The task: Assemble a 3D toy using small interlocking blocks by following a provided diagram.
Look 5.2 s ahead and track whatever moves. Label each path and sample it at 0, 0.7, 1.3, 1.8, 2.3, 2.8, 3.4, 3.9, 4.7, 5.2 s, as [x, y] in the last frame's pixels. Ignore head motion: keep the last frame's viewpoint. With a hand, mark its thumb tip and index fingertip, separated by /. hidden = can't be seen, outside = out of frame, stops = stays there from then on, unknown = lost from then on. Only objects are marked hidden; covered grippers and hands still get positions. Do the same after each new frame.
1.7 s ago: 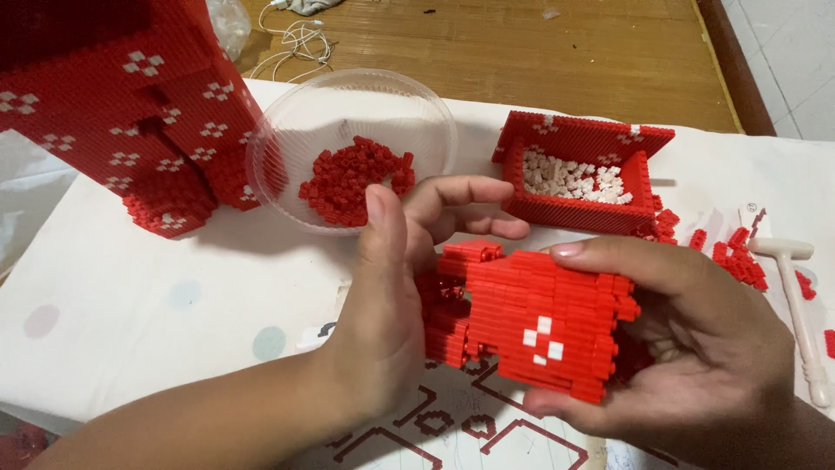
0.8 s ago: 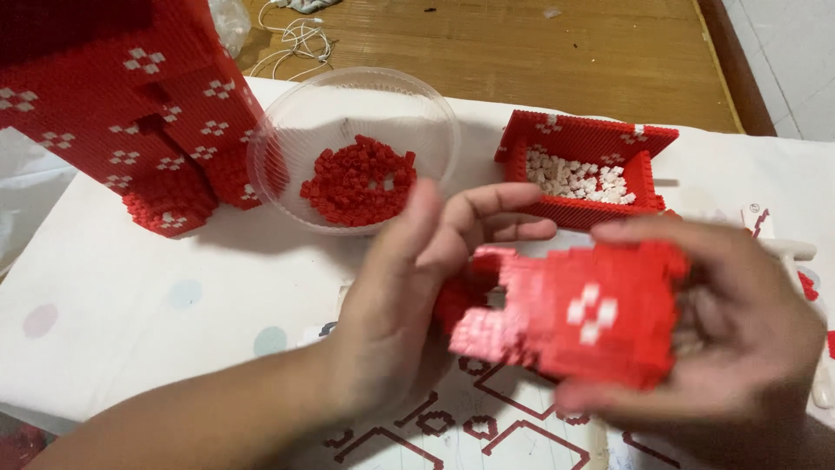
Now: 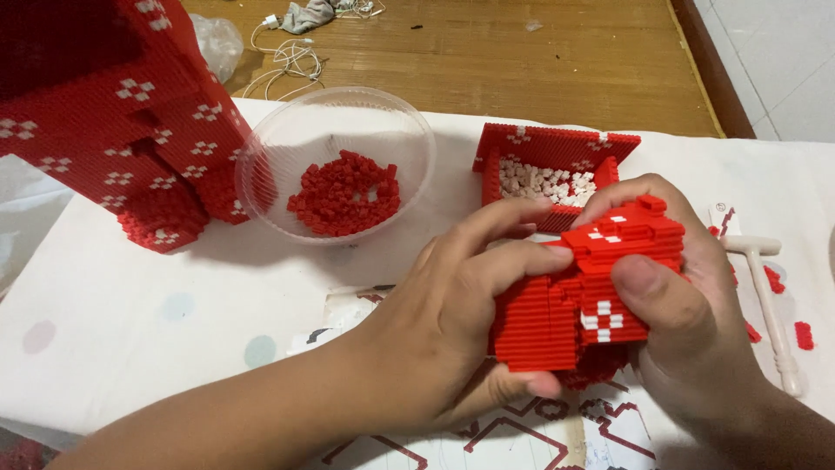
red hollow block arm piece with white flowers: [587, 290] [567, 324] [559, 298] [553, 311] [476, 219] [487, 270] [511, 324] [504, 347] [517, 333] [536, 349]
left hand: [545, 387]/[555, 249] outside/[572, 251] [531, 379]/[544, 224] [521, 366]/[543, 229] [402, 209]/[459, 145] [512, 345]/[491, 190] [541, 405]/[527, 249] [530, 387]/[519, 274] [542, 440]/[532, 246] [555, 449]/[548, 288]
right hand: [617, 262]/[587, 231] [579, 455]/[607, 257] [563, 376]/[616, 237] [564, 419]/[626, 281] [534, 382]/[560, 239] [606, 322]/[572, 249] [566, 363]/[583, 358] [547, 389]/[568, 387] [580, 376]/[567, 354] [560, 427]/[540, 244]

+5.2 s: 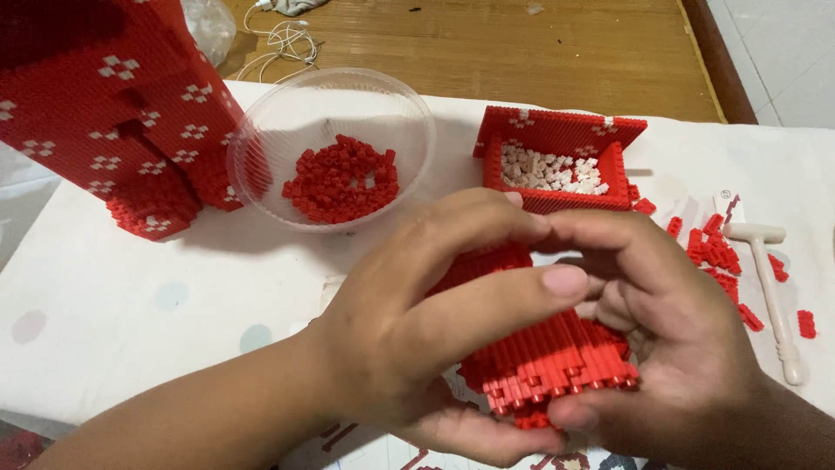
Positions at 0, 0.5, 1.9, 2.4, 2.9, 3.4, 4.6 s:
red hollow block arm piece with white flowers: [541, 339] [534, 333] [509, 279] [501, 281] [337, 265] [145, 281] [167, 292]
small strip of red blocks: hidden hidden hidden [487, 424] [432, 384] [404, 358] [410, 372]
left hand: [560, 442]/[557, 276] [560, 460]/[548, 326] [489, 215]/[531, 239] [521, 291]/[513, 239] [301, 176]/[376, 188] [77, 232]/[146, 228] [391, 391]/[392, 379]
right hand: [566, 418]/[545, 231] [571, 423]/[541, 202] [563, 317]/[566, 269] [557, 453]/[520, 406] [450, 412]/[450, 390] [433, 374]/[429, 353] [789, 345]/[802, 342]

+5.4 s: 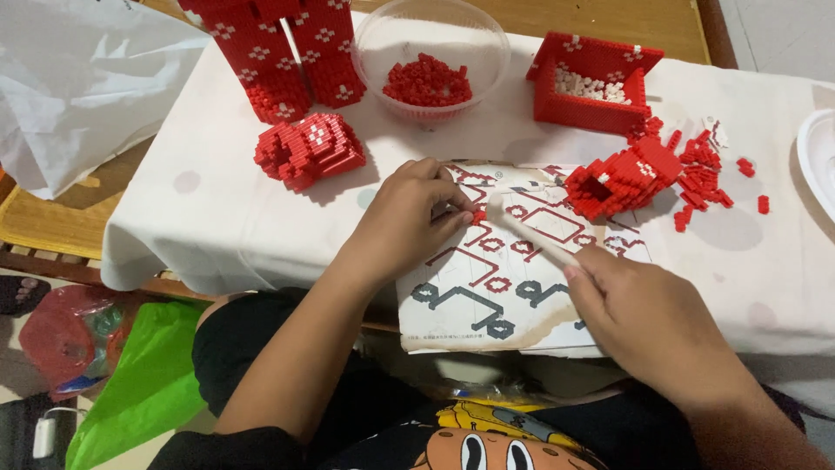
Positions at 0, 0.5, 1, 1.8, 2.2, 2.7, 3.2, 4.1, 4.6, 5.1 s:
red hollow block arm piece with white flowers: [309, 150] [309, 150] [309, 150] [309, 150] [309, 150] [309, 150] [318, 141] [493, 169] [489, 175] [515, 201]
small strip of red blocks: [478, 215] [486, 209] [484, 216] [485, 214] [507, 198] [516, 239] [530, 229] [548, 220] [566, 234] [541, 221]
small cream toy hammer: [532, 235] [546, 197] [561, 155] [699, 185] [759, 199] [766, 207] stops
left hand: [470, 218]/[471, 213] [472, 215]/[473, 212] [473, 218]/[470, 215] [472, 219]/[474, 206] [488, 194]/[491, 189] [494, 229]/[477, 200] [311, 180]/[288, 98] [488, 142]/[497, 144] [514, 204]/[481, 143] [530, 235]/[525, 157]
right hand: [575, 270]/[595, 296] [631, 243]/[623, 288] [612, 293]/[625, 311] outside [758, 223]/[786, 268] [530, 257]/[533, 241] [535, 243]/[536, 230] [560, 232]/[549, 220] [574, 250]/[570, 225] [554, 226]/[543, 212]

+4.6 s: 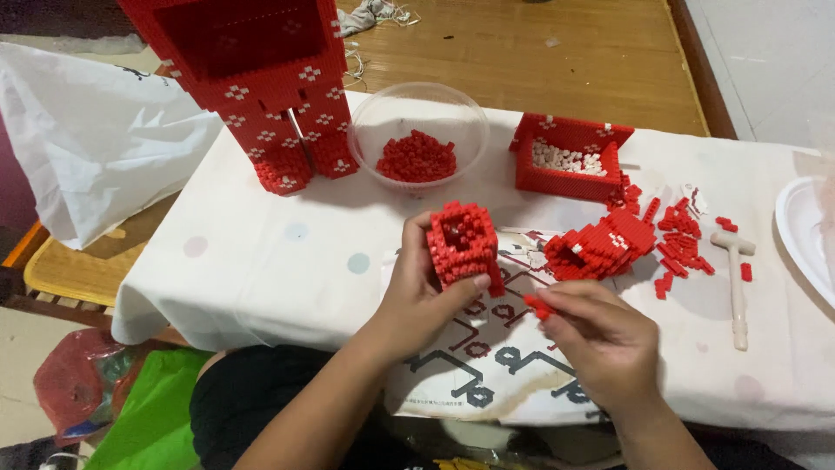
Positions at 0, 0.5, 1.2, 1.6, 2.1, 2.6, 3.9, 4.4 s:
red hollow block arm piece with white flowers: [465, 248] [486, 275] [487, 275] [490, 274] [489, 277] [490, 280] [487, 277] [479, 277]
small strip of red blocks: [538, 305] [500, 300] [499, 296] [503, 293] [504, 287] [508, 286] hidden hidden
left hand: [482, 279]/[456, 221] [497, 309]/[491, 238] [498, 310]/[491, 238] [496, 312]/[492, 238] [498, 315]/[493, 239] [497, 317]/[494, 242] [481, 314]/[492, 240] [473, 301]/[481, 241]
right hand: [545, 320]/[541, 297] [513, 305]/[502, 293] [518, 299]/[500, 293] [520, 299]/[505, 298] [517, 296]/[507, 293] [526, 305]/[502, 298] [514, 311]/[499, 299] [516, 308]/[522, 287]

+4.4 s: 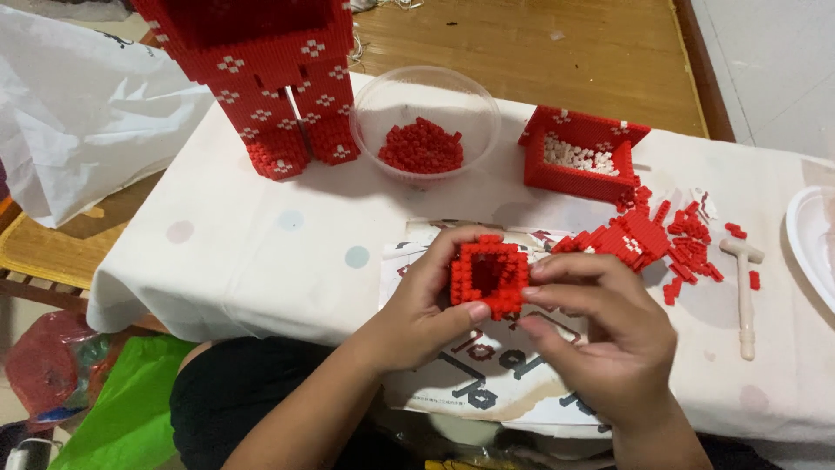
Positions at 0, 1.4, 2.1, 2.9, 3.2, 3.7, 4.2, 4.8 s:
red hollow block arm piece with white flowers: [489, 277] [488, 267] [527, 265] [520, 310] [534, 351] [545, 370] [505, 270] [530, 262]
red hollow block arm piece with white flowers: [620, 242] [620, 242] [620, 242] [620, 242] [620, 242] [620, 242] [620, 242] [654, 260]
left hand: [486, 304]/[494, 238] [489, 297]/[491, 225] [518, 221]/[529, 200] [500, 249]/[551, 235] [518, 280]/[561, 267] [538, 294]/[586, 263] [495, 236]/[521, 215] [540, 303]/[541, 231]
right hand: [530, 312]/[538, 291] [518, 286]/[529, 248] [522, 270]/[526, 204] [575, 324]/[579, 233] [558, 327]/[545, 284] [582, 339]/[563, 313] [600, 312]/[643, 212] [608, 295]/[656, 226]

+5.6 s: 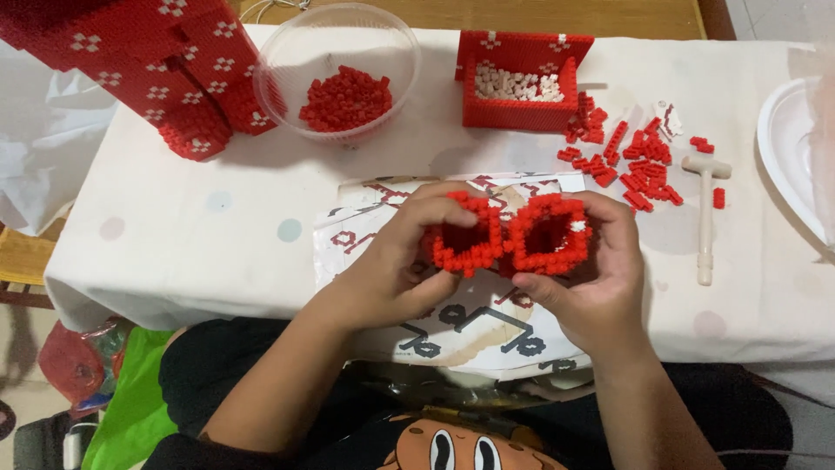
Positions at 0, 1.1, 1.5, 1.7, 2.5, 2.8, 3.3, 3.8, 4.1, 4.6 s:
red hollow block arm piece with white flowers: [466, 235] [445, 240] [424, 215] [417, 212] [430, 227] [429, 226] [434, 226] [447, 249] [437, 246] [438, 247]
red hollow block arm piece with white flowers: [548, 235] [549, 235] [558, 231] [557, 233] [564, 237] [575, 230] [557, 224] [535, 213] [527, 220] [527, 220]
left hand: [450, 264]/[471, 214] [475, 285]/[448, 178] [410, 248]/[421, 192] [369, 211]/[417, 165] [409, 212]/[426, 157] [407, 209]/[427, 155] [414, 226]/[431, 157] [464, 292]/[456, 203] [435, 270]/[451, 202] [421, 265]/[449, 199]
right hand: [519, 281]/[572, 201] [535, 291]/[581, 198] [567, 283]/[590, 189] [564, 281]/[586, 188] [567, 289]/[594, 195] [647, 224]/[607, 162] [601, 211]/[603, 170] [521, 217]/[549, 173] [454, 286]/[452, 253] [449, 281]/[449, 245]

